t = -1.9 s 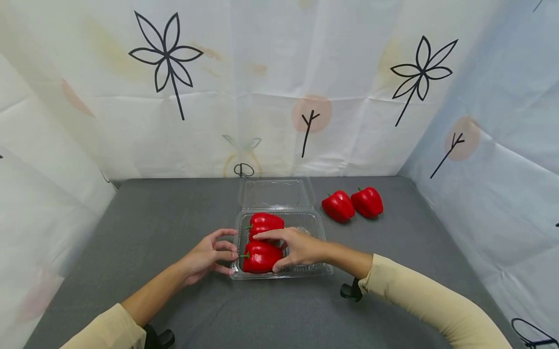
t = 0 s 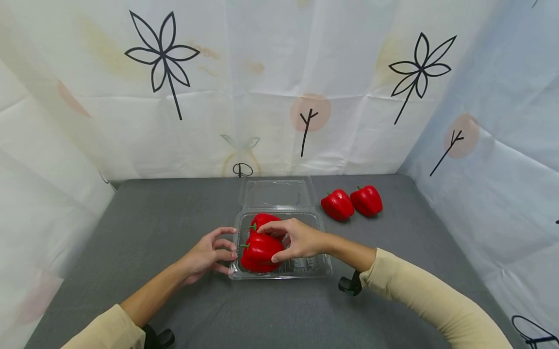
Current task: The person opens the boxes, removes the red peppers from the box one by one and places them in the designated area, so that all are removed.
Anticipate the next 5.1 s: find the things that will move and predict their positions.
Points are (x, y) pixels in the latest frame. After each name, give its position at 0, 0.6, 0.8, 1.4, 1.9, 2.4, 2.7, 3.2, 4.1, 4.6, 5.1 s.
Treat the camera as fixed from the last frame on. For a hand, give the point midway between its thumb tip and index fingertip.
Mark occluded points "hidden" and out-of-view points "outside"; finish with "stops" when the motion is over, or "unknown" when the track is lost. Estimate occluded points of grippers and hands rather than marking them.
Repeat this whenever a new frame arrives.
red bell pepper: (262, 253) (290, 241) (307, 232) (353, 223) (375, 225) (386, 228) (387, 226) stops
right hand: (263, 248) (292, 238) (310, 230) (356, 221) (377, 221) (388, 223) (390, 222) (393, 220) (346, 206) (302, 220) (272, 228)

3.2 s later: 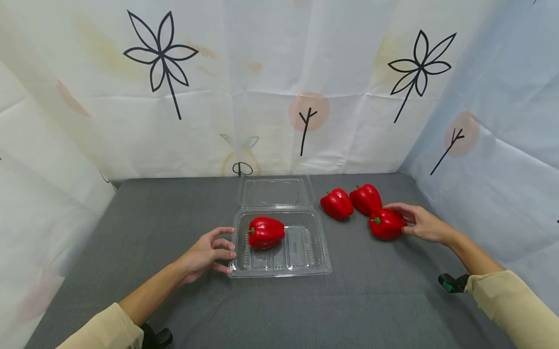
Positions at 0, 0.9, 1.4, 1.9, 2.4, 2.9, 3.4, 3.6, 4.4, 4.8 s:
red bell pepper: (266, 233) (266, 233) (266, 233) (266, 233) (263, 234) (262, 234) (263, 235) (265, 237) (288, 230) (308, 225)
right hand: (392, 220) (344, 206) (300, 219) (270, 227) (261, 233) (261, 232) (260, 233) (261, 235) (284, 228) (305, 223)

